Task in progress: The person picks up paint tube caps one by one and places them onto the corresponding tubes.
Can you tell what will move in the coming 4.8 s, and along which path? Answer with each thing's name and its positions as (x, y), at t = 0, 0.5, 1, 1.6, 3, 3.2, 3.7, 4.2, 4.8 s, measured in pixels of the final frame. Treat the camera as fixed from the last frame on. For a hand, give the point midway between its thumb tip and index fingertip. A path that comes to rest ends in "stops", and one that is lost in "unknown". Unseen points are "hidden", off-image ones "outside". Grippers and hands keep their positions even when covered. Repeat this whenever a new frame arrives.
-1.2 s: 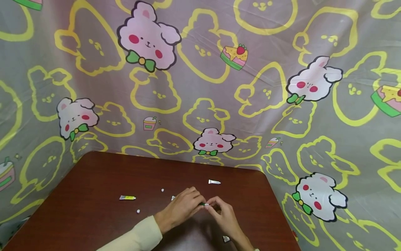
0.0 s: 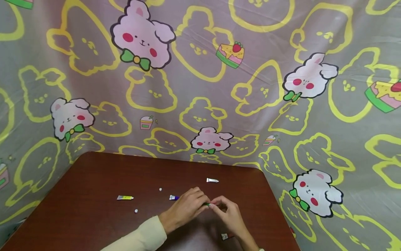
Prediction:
green paint tube: (206, 204) (210, 203) (210, 204) (210, 205) (213, 215) stops
small white cap: (211, 204) (213, 204) (214, 204) (213, 205) (216, 215) (216, 216) (217, 213) stops
left hand: (208, 206) (211, 206) (212, 206) (211, 207) (214, 215) (215, 216) (217, 213) (219, 196) (215, 186)
right hand: (210, 205) (214, 205) (213, 206) (213, 207) outside outside outside outside outside

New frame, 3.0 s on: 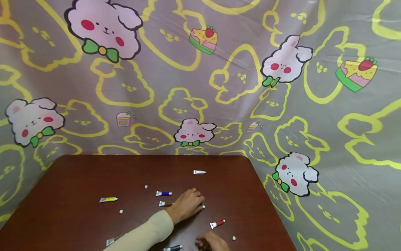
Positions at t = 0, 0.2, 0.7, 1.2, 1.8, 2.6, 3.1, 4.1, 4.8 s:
white paint tube: (199, 172) (199, 172) (199, 172) (199, 172) (204, 171) (203, 172) (203, 175) (194, 186) (185, 197)
small white cap: hidden hidden hidden hidden hidden hidden hidden (200, 219) (200, 208)
left hand: (201, 207) (202, 207) (204, 204) (205, 187) (202, 178) (201, 174) (201, 174) (193, 187) (184, 198)
right hand: (197, 245) (195, 247) (192, 248) outside outside (195, 244) (195, 245) (198, 219) (199, 211)

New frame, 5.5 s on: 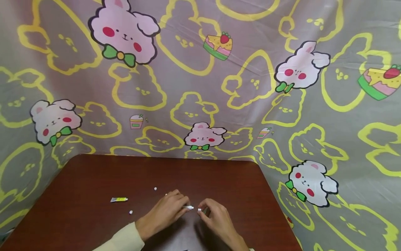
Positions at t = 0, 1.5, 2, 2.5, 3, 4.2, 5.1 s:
white paint tube: (189, 207) (181, 213) (182, 213) (182, 214) (181, 219) (158, 205) (156, 205)
small white cap: (199, 210) (186, 213) (187, 212) (188, 214) (186, 219) (162, 205) (162, 206)
left hand: (188, 209) (185, 215) (184, 215) (183, 216) (182, 221) (158, 205) (172, 204)
right hand: (198, 212) (188, 209) (188, 215) (186, 216) (186, 221) (209, 222) (225, 230)

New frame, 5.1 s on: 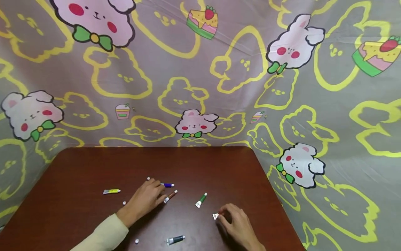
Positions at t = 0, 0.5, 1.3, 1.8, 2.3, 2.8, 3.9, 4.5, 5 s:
red paint tube: (217, 215) (217, 215) (222, 213) (221, 214) (220, 210) (211, 210) (198, 209) (196, 210) (193, 210)
small white cap: hidden hidden hidden hidden hidden hidden (208, 212) (205, 209) (200, 209)
left hand: (165, 194) (196, 199) (219, 215) (218, 211) (216, 209) (208, 209) (196, 208) (193, 208) (191, 210)
right hand: (219, 216) (223, 220) (229, 223) (232, 222) (234, 227) (229, 223) (207, 214) (202, 211) (199, 212)

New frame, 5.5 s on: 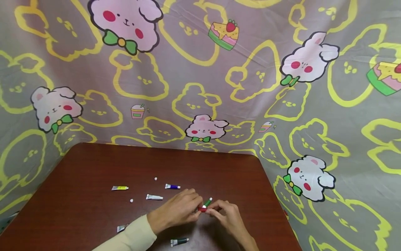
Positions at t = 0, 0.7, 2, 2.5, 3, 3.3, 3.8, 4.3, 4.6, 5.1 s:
red paint tube: (202, 209) (204, 204) (203, 206) (201, 204) (194, 206) (186, 207) (166, 204) (127, 208) (112, 214) (106, 218)
small white cap: (207, 210) hidden hidden (208, 204) (201, 205) (193, 206) (172, 202) (134, 206) (119, 213) (113, 216)
left hand: (199, 211) (201, 207) (200, 207) (198, 206) (192, 207) (183, 208) (163, 206) (124, 209) (109, 216) (104, 220)
right hand: (207, 212) (210, 207) (210, 208) (205, 206) (199, 209) (191, 209) (177, 207) (171, 191) (166, 184) (158, 178)

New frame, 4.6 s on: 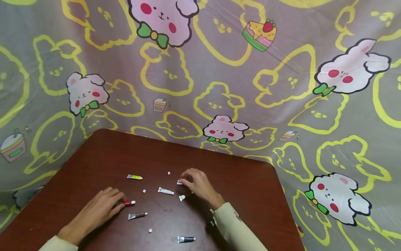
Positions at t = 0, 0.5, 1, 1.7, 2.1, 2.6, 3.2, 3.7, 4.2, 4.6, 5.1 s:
red paint tube: (127, 203) (122, 206) stops
dark teal paint tube: (186, 239) (186, 239) (186, 239) (186, 239) (187, 240) (188, 239) (180, 215) stops
small white cap: (169, 173) (169, 173) (168, 173) (168, 175) (170, 173) (180, 181) (198, 198) (196, 210) (192, 213) (191, 215) (189, 215)
left hand: (124, 204) (119, 207) (137, 213) (175, 232) (184, 242) (184, 239) (178, 217) stops
right hand: (180, 180) (172, 173) (168, 174) (166, 176) (170, 176) (179, 182) (196, 199) (195, 211) (190, 215) stops

